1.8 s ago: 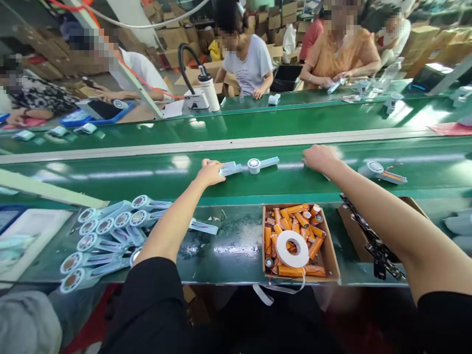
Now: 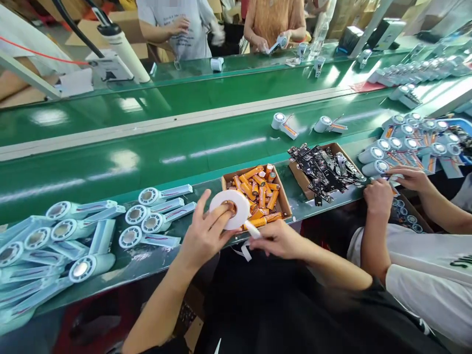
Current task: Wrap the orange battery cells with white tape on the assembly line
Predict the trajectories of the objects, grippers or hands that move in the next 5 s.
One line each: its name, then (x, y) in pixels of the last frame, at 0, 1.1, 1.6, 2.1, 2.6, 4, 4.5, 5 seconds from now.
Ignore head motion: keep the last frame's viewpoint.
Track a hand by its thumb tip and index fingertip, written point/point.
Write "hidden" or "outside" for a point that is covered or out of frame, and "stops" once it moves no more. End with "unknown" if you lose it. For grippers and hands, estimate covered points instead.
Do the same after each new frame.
white tape roll: (229, 209) (226, 229) (231, 219) (237, 211) (241, 210) (244, 193) stops
light blue fan housing: (161, 195) (161, 195) (161, 195) (161, 195) (161, 195) hidden (211, 161) (215, 160)
orange battery cell: hidden (254, 214) (250, 210) (259, 203) (258, 206) (310, 151) (220, 153) (219, 156)
left hand: (230, 226)/(231, 211) (214, 240)/(230, 235) (217, 233)/(236, 229) (231, 226)/(245, 218) (235, 223)/(249, 220) unknown
right hand: (253, 251)/(250, 245) (255, 210)/(248, 201) (249, 221)/(243, 202) (256, 211)/(253, 193) (259, 207)/(256, 192) (291, 158)/(293, 140) (222, 148)/(218, 144) (224, 159)/(224, 156)

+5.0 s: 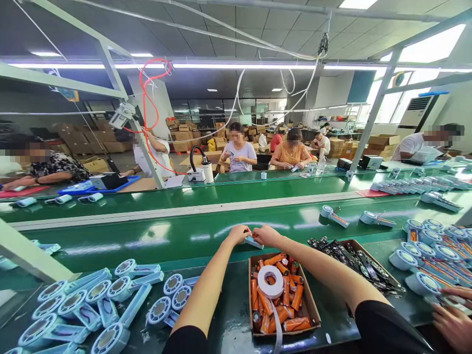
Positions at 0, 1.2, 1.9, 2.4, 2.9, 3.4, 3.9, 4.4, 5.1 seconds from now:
white tape roll: (271, 280) (271, 280) (261, 277) (243, 290) (237, 305) (233, 313) (238, 309) (245, 308) (248, 307)
light blue fan housing: (250, 240) (259, 237) (284, 232) stops
orange battery cell: (255, 237) hidden (291, 235) stops
orange battery cell: hidden hidden hidden hidden hidden hidden (269, 282) (280, 266) (293, 293)
left hand: (252, 235)/(249, 233) (262, 229)/(259, 226) (259, 291)/(267, 280) (236, 298)/(248, 295) (228, 313)/(238, 310) (236, 321)/(238, 305) (240, 316)/(243, 303) (240, 316)/(250, 308) (241, 320)/(254, 311)
right hand: (255, 241)/(254, 239) (257, 243)/(259, 239) (293, 281)/(283, 269) (264, 341)/(258, 317) outside (266, 333)/(262, 321) (269, 293)/(264, 281) (282, 275)/(275, 260) (293, 296)/(278, 288)

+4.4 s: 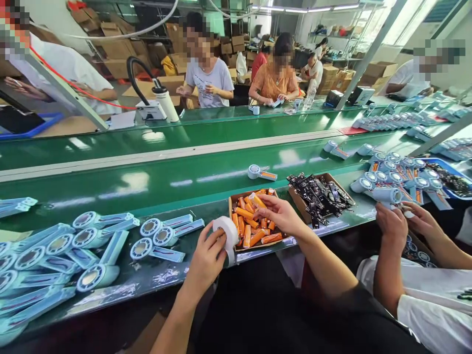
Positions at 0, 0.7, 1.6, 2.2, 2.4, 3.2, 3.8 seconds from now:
white tape roll: (226, 236) (229, 235) (240, 232) (248, 224) stops
light blue fan housing: (162, 225) (162, 225) (162, 225) (162, 225) (170, 224) (216, 181) (221, 181)
orange battery cell: (258, 203) (270, 222) (266, 217) (293, 214) (304, 222) (231, 171) (228, 174)
left hand: (221, 243)/(229, 237) (222, 246)/(234, 239) (245, 244)/(250, 231) (202, 227)/(201, 221) (168, 220)/(169, 223) (215, 186)/(216, 187) (220, 177)/(221, 178)
right hand: (260, 210)/(254, 197) (270, 226)/(256, 220) (260, 222)/(259, 207) (289, 220)/(302, 208) (301, 225)/(316, 216) (230, 175)/(236, 172) (229, 180)/(226, 175)

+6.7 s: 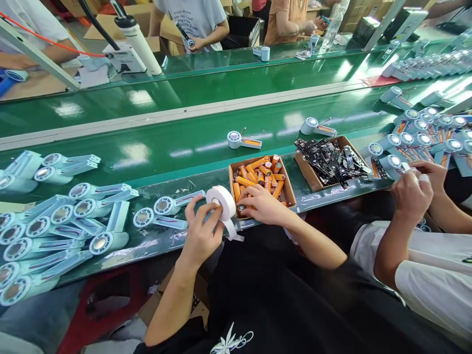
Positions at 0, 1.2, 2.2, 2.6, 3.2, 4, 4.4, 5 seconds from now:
white tape roll: (221, 204) (244, 202) (245, 200) (252, 200) (253, 195) stops
light blue fan housing: (176, 204) (176, 204) (176, 204) (176, 204) (176, 201) (219, 152) (222, 152) (226, 151)
light blue fan housing: (66, 160) (66, 160) (66, 160) (66, 160) (66, 160) (66, 160) (66, 160) (114, 156)
light blue fan housing: (59, 173) (59, 173) (59, 173) (59, 173) (59, 173) (59, 173) (59, 173) (120, 164)
orange battery cell: (243, 205) (260, 192) (267, 186) (277, 181) (319, 175) (226, 145) (227, 153) (231, 153)
left hand: (217, 218)/(225, 211) (244, 212)/(249, 211) (246, 213)/(255, 201) (261, 213)/(263, 200) (178, 208)/(182, 207) (219, 152)/(218, 152) (226, 146)/(221, 144) (140, 160)/(130, 154)
right hand: (241, 210)/(237, 207) (258, 200)/(255, 186) (265, 189)/(263, 176) (281, 178)/(290, 162) (321, 177)/(332, 165) (223, 144)/(221, 141) (226, 156)/(224, 153) (232, 156)/(232, 157)

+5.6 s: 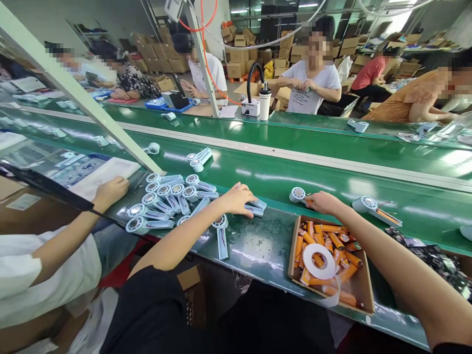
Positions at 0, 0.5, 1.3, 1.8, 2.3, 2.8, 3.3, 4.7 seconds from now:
white tape roll: (319, 262) (319, 262) (319, 262) (319, 262) (320, 261) (304, 250) (265, 234) (305, 269)
light blue fan housing: (303, 198) (304, 198) (313, 199) (318, 201) (337, 206) (372, 215) stops
pair of light blue fan housings: (198, 158) (200, 155) (250, 198) (256, 230) (257, 225) stops
orange battery cell: (309, 202) (312, 203) (318, 202) (332, 206) (351, 212) (383, 221) stops
orange battery cell: hidden hidden hidden hidden hidden hidden (312, 270) (352, 275)
left hand: (250, 211)/(255, 200) (211, 161)/(200, 150) (250, 213)/(254, 194) (253, 244)/(262, 234) (312, 271)/(320, 253) (305, 267)/(314, 260) (265, 247)/(273, 240) (320, 293)/(323, 277)
right hand: (306, 204)/(301, 202) (311, 205)/(305, 204) (318, 206)/(314, 207) (320, 208)/(317, 206) unknown

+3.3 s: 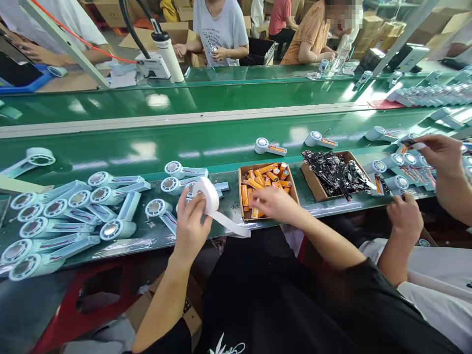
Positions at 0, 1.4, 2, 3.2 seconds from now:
white tape roll: (206, 197) (250, 208) (248, 199) (248, 199)
light blue fan housing: (183, 170) (183, 170) (183, 170) (236, 151)
orange battery cell: (255, 206) (278, 194) (317, 184) (245, 142)
left hand: (209, 208)/(212, 198) (262, 219)/(259, 207) (218, 182)/(220, 179) (232, 153)/(234, 153)
right hand: (248, 212)/(247, 206) (274, 197)/(283, 179) (310, 184)/(328, 169) (243, 144)/(242, 138)

